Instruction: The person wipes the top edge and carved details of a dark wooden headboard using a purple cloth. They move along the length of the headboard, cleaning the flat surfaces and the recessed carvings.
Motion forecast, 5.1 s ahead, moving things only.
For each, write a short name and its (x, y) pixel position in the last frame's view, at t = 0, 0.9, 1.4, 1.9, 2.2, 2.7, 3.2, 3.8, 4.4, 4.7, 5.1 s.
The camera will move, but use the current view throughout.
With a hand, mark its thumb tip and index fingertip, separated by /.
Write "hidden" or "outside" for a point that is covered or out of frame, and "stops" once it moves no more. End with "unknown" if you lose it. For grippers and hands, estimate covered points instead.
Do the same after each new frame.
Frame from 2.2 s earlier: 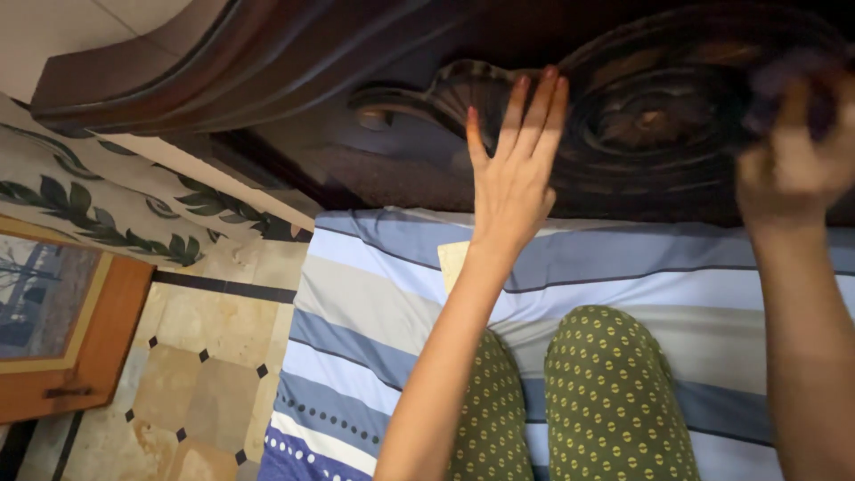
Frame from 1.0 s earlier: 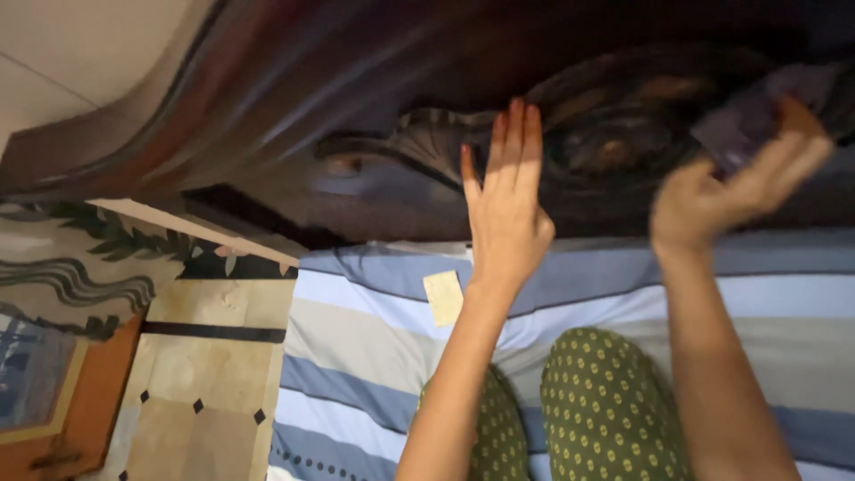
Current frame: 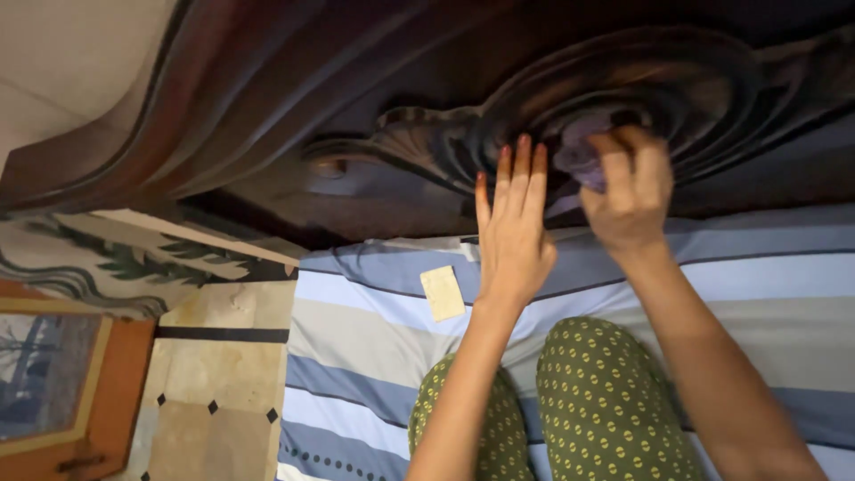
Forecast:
purple cloth: (585, 151) (409, 147) (435, 166) (458, 173) (556, 176) (723, 180) (843, 80) (838, 117) outside hidden outside
left hand: (530, 226)/(537, 146) (408, 215)/(389, 180) (436, 222)/(426, 185) (464, 213)/(444, 175) (524, 235)/(504, 201) (692, 234)/(673, 197) (805, 200)/(786, 117) (828, 168)/(824, 80) outside unknown
right hand: (595, 168)/(601, 138) (414, 184)/(389, 163) (453, 189)/(438, 179) (470, 196)/(459, 184) (534, 222)/(517, 205) (716, 208)/(697, 193) (852, 77)/outside (816, 113)/outside outside unknown

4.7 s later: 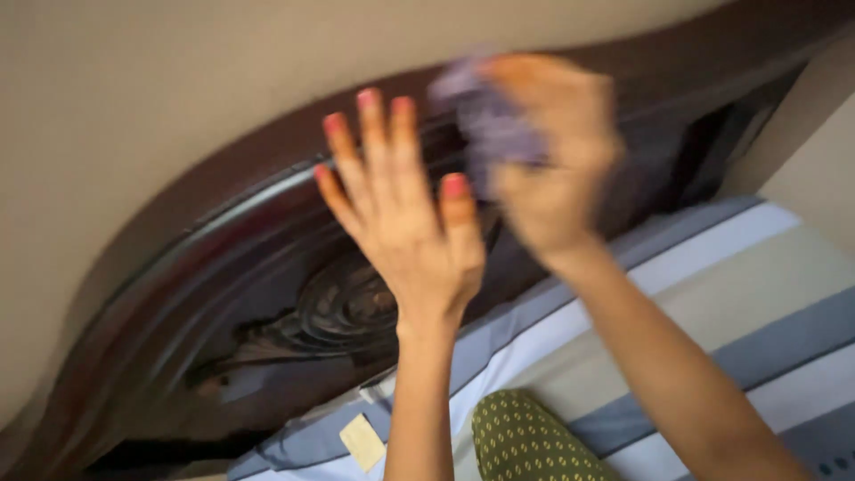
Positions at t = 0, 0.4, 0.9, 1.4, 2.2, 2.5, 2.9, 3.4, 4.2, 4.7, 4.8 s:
purple cloth: (489, 120) (464, 126) (535, 113) (533, 130) (517, 83) (627, 57) (551, 64) (754, 25) (830, 2) outside outside
left hand: (458, 174)/(407, 108) (417, 163)/(372, 119) (408, 175)/(378, 120) (410, 163)/(371, 126) (457, 151)/(409, 107) (478, 153)/(412, 104) (491, 143)/(408, 98) (677, 120)/(624, 63) (693, 108)/(713, 45) (720, 104)/(713, 56) (719, 105)/(716, 49)
right hand: (504, 147)/(507, 91) (462, 181)/(453, 149) (527, 162)/(517, 104) (561, 132)/(543, 86) (455, 123)/(438, 91) (567, 86)/(558, 63) (509, 106)/(494, 76) (712, 51)/(703, 31) (752, 29)/(779, 2) outside outside

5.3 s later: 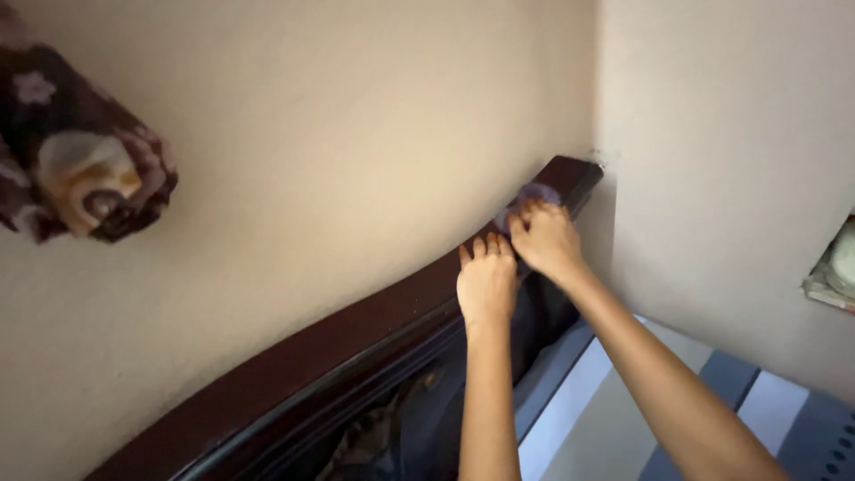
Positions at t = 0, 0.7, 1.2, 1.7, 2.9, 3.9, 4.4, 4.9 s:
purple cloth: (530, 204) (561, 158) (530, 207) (558, 159) (540, 193) (551, 180) (582, 177) (598, 175)
right hand: (517, 216)/(523, 206) (528, 182)/(559, 150) (519, 222)/(529, 206) (531, 177)/(550, 152) (526, 223)/(518, 209) (541, 200)/(538, 191) (556, 192)/(585, 174) (552, 187)/(600, 171)

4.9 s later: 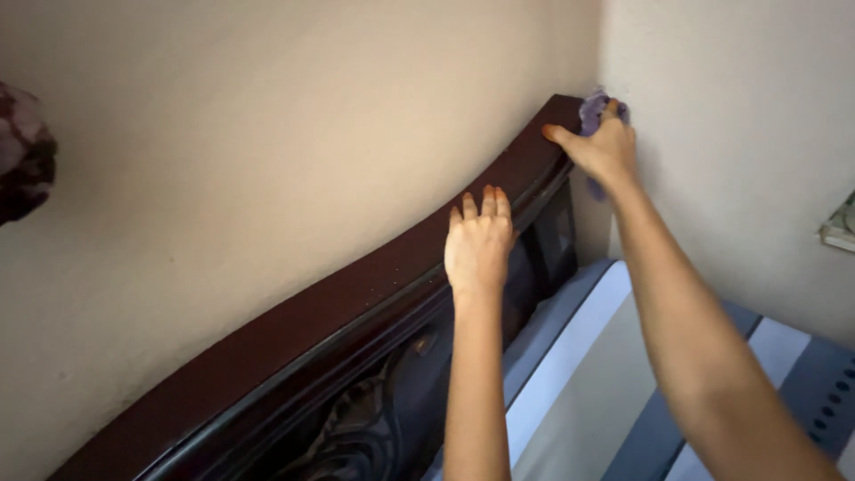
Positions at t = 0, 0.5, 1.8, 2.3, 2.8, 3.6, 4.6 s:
purple cloth: (600, 118) (593, 112) (531, 152) (545, 142) (473, 135) hidden (525, 138)
right hand: (548, 134)/(603, 113) (541, 131)/(603, 106) (502, 159)/(507, 133) (500, 173)/(518, 145) (500, 120)/(481, 108) (519, 157)/(512, 132) (520, 158)/(525, 124)

